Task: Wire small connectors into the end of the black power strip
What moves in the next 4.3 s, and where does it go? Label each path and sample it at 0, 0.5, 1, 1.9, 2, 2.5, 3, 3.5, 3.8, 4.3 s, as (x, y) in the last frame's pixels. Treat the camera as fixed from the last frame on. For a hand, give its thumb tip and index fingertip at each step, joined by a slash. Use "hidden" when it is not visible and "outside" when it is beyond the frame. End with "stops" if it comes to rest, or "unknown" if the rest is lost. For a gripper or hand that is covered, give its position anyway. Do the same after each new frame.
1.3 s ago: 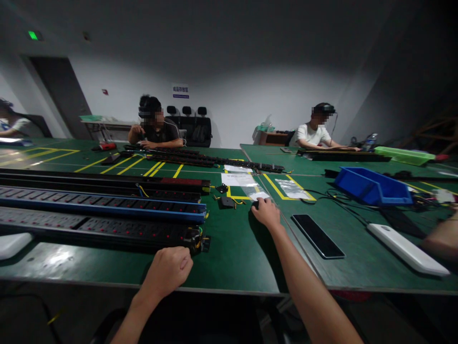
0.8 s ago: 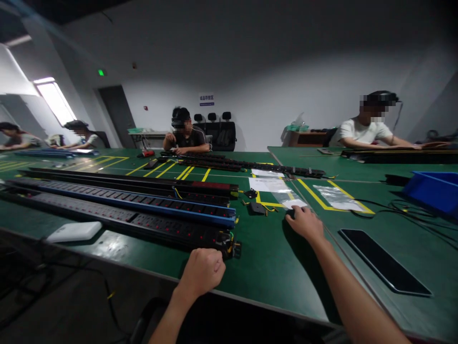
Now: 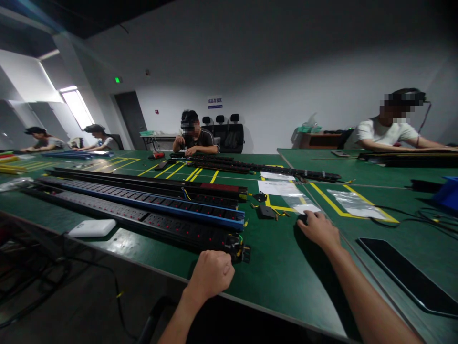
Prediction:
right hand: (300, 218)/(305, 212) (300, 219)/(305, 212) (300, 219)/(305, 212) (301, 219)/(305, 211) (301, 219)/(306, 211) (301, 219)/(305, 211) (301, 219)/(305, 211) (302, 215)/(305, 208) (294, 217)/(294, 209) (292, 219)/(291, 214)

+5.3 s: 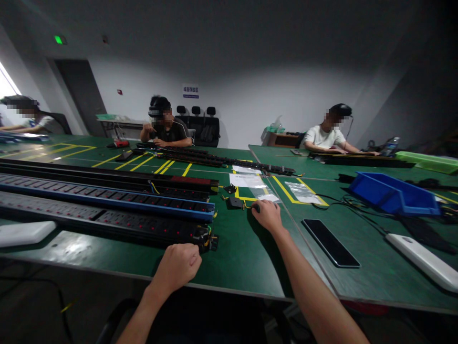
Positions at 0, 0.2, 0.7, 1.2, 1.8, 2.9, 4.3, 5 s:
right hand: (254, 209)/(253, 206) (254, 209)/(253, 205) (255, 210)/(255, 209) (255, 209)/(256, 210) (255, 207)/(252, 204) (259, 205)/(252, 200) (248, 206)/(245, 200) (245, 208)/(241, 203)

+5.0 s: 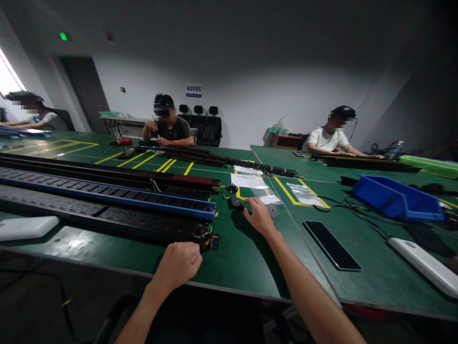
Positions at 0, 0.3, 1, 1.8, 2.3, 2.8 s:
right hand: (246, 208)/(243, 203) (247, 205)/(244, 203) (248, 204)/(242, 201) (249, 205)/(246, 201) (251, 204)/(249, 200) (253, 202)/(252, 199)

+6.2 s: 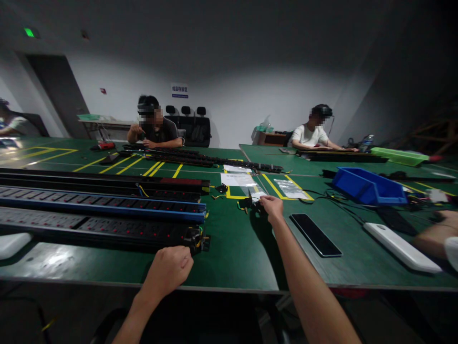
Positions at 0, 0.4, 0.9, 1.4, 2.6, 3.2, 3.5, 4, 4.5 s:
right hand: (261, 199)/(260, 198) (261, 200)/(260, 199) (262, 200)/(262, 199) (263, 202)/(262, 200) (261, 200)/(258, 199) (255, 201)/(254, 195) (255, 201)/(256, 195) (252, 199)/(254, 196) (247, 196)/(251, 197)

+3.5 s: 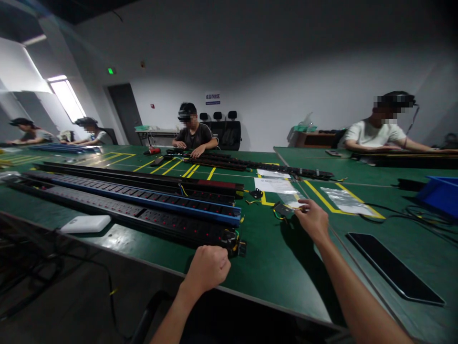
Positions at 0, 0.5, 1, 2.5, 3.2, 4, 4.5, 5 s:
right hand: (297, 209)/(298, 202) (293, 206)/(296, 203) (288, 203)/(292, 204) stops

